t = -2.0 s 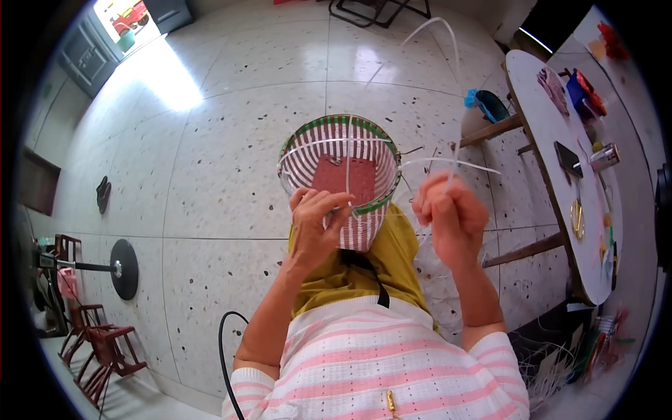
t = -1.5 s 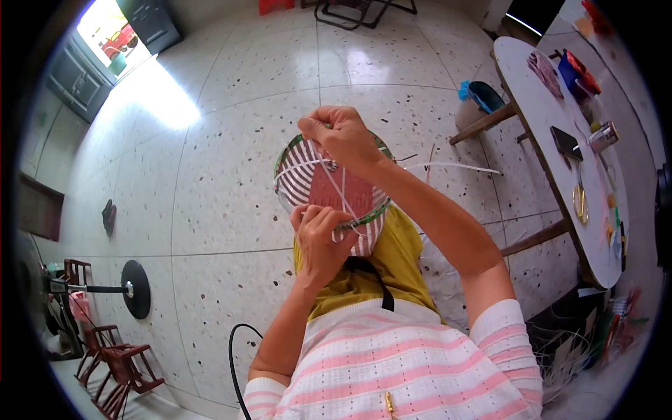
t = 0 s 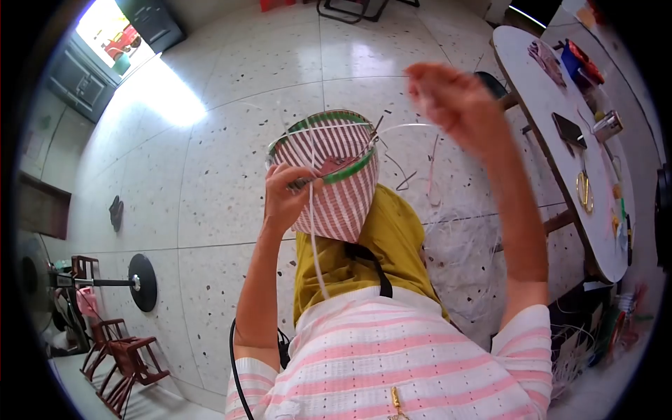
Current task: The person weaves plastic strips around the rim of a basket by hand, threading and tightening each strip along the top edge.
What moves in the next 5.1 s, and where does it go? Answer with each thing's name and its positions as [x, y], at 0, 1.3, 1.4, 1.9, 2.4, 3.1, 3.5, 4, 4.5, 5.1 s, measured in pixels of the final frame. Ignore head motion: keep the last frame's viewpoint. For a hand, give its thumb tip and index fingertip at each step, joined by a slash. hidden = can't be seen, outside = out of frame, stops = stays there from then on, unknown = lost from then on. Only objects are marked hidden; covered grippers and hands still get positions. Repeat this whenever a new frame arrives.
long white plastic strip: [316, 257] [335, 175] [332, 162] [342, 168] [350, 156] [352, 182] [330, 183] [380, 245] [337, 245] [360, 224]
left hand: [318, 183]/[310, 176] [330, 200]/[325, 189] [332, 201]/[325, 184] [339, 199]/[325, 165] [335, 197]/[326, 163] [339, 204]/[330, 196] [334, 203]/[328, 193] [336, 200]/[326, 183] [329, 205]/[329, 194] [334, 199]/[328, 196]
right hand: [429, 80]/[412, 73] [333, 191]/[337, 190] [333, 189]/[339, 191] [333, 192]/[340, 195] [356, 205]/[352, 196] [338, 212]/[342, 210] [341, 224]/[334, 211] [539, 274]/[491, 315] [497, 115]/[481, 117] [377, 192]/[376, 197]

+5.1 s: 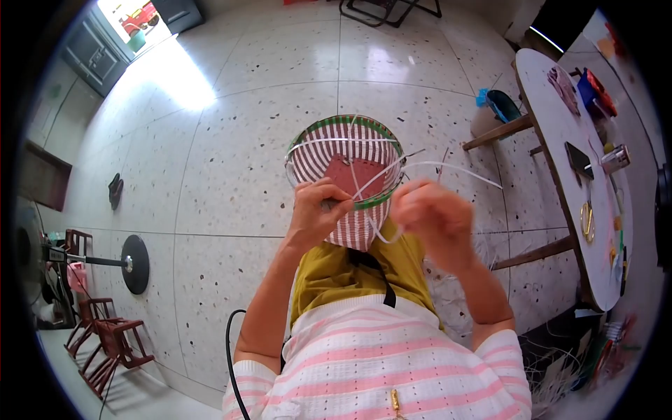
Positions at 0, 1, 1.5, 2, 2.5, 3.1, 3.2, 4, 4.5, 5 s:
red and white woven basket with green rim: [345, 176] [343, 176] [345, 176] [347, 178] [355, 180] [359, 184] stops
long white plastic strip: [384, 239] [361, 228] [388, 210] [395, 182] [412, 205] [419, 205] [420, 207] [417, 201] [407, 193] [397, 184]
left hand: [349, 206]/[343, 203] [325, 186]/[326, 184] [335, 198]/[343, 198] [357, 238]/[355, 227] [361, 249]/[358, 241] [358, 257]/[358, 250] [359, 258]/[358, 251] [357, 260]/[357, 252] [355, 255]/[355, 246] [351, 253]/[351, 244]
right hand: [406, 209]/[403, 214] [372, 237]/[383, 264] [338, 190]/[335, 185] [362, 202]/[361, 198] [363, 231]/[361, 227] [363, 240]/[361, 237] [363, 241]/[361, 238] [364, 245]/[360, 241] [361, 240]/[356, 235] [356, 240]/[356, 240]

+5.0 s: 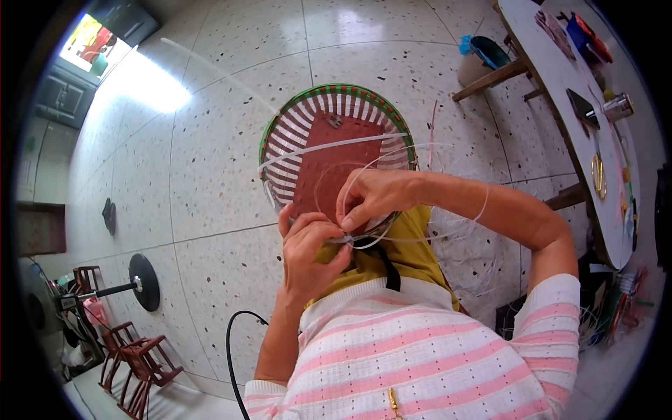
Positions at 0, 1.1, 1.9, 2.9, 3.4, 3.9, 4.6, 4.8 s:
red and white woven basket with green rim: [338, 164] [339, 170] [332, 158] [340, 150] [334, 152] [328, 156] stops
long white plastic strip: [383, 157] [381, 211] [413, 157] [393, 164] [376, 171] [373, 172] [367, 183] [372, 179]
left hand: [343, 246]/[339, 237] [354, 259]/[349, 254] [349, 235]/[346, 219] [359, 193]/[350, 187] [354, 190]/[343, 185] [354, 196]/[344, 192] stops
right hand: [345, 231]/[346, 229] [360, 181]/[356, 174] [320, 144]/[323, 143] [393, 161]/[402, 160] [381, 169]/[385, 170] [387, 188]/[380, 176] [379, 184]/[378, 179] [375, 192]/[376, 182]

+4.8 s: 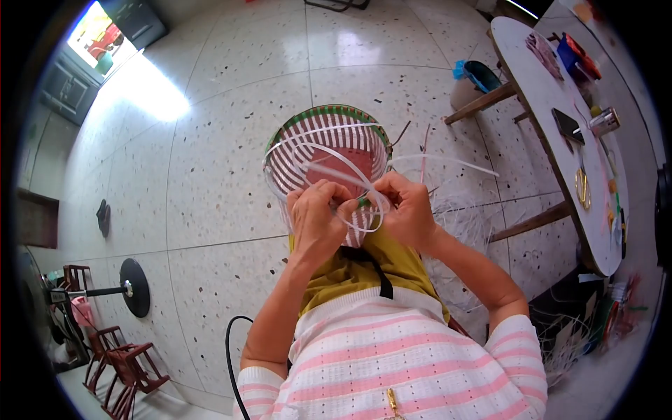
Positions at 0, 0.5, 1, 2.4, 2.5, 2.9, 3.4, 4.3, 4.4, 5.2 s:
red and white woven basket with green rim: [329, 171] [329, 172] [325, 173] [336, 177] [334, 178] [329, 179] [328, 179] [339, 174] [339, 178] [346, 188]
long white plastic strip: [370, 191] [373, 197] [395, 175] [469, 114] [446, 120] [437, 154] [334, 201] [356, 177] [368, 164] [398, 201]
left hand: [352, 206]/[345, 201] [342, 213]/[339, 189] [332, 225]/[324, 208] [330, 234]/[311, 212] [324, 229]/[296, 201] [322, 211]/[281, 185] [320, 215]/[329, 213] [331, 246]/[333, 250] [332, 253]/[334, 255] [347, 270]/[344, 264]
right hand: [372, 204]/[373, 194] [375, 196]/[375, 184] [354, 190]/[355, 183] [435, 105]/[409, 107] [410, 114]/[385, 120] [439, 143]/[406, 149] [358, 166]/[343, 153] [336, 211]/[338, 217] [341, 198]/[343, 204] [349, 248]/[348, 247]

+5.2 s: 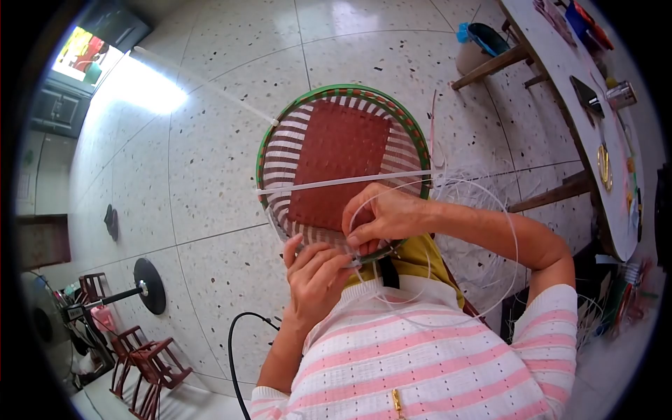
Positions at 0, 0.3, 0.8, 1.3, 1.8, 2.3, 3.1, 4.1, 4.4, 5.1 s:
red and white woven basket with green rim: [343, 173] [342, 173] [340, 168] [339, 165] [337, 164] [334, 165] [326, 163] [323, 159] [322, 161] [328, 161]
long white plastic strip: [404, 186] [407, 192] [406, 188] [397, 158] [390, 142] [385, 144] [389, 120] [375, 235] [524, 343] [302, 165]
left hand: [351, 266]/[346, 261] [350, 267]/[345, 261] [345, 257]/[342, 250] [344, 250]/[340, 244] [344, 246]/[337, 240] [344, 243]/[335, 237] [330, 227]/[324, 216] [337, 208]/[329, 195] [334, 206]/[329, 200] [359, 211]/[336, 204]
right hand: [350, 243]/[349, 242] [350, 248]/[350, 246] [349, 244]/[349, 240] [350, 240]/[350, 235] [345, 237]/[344, 232] [347, 236]/[347, 230] [339, 205]/[342, 198] [393, 238]/[391, 228] unknown

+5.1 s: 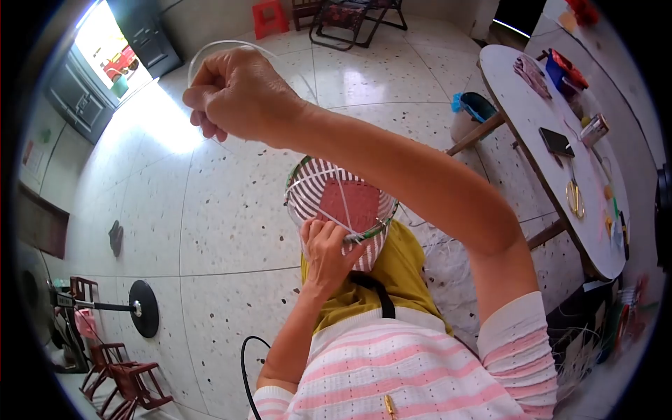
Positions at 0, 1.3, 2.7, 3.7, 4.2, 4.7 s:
red and white woven basket with green rim: [343, 205] [323, 194] [341, 206] [348, 205] [345, 203] [342, 202]
long white plastic strip: [340, 189] [458, 257] [371, 206] [352, 211] [348, 199] [359, 196]
left hand: [364, 245]/[347, 238] [346, 208]/[327, 215] [349, 243]/[338, 235] [348, 237]/[334, 232] stops
right hand: [191, 97]/[196, 107] [617, 267]/[622, 255] [348, 228]/[345, 225] [347, 229]/[347, 225] [344, 218]/[351, 216] [364, 240]/[360, 237]

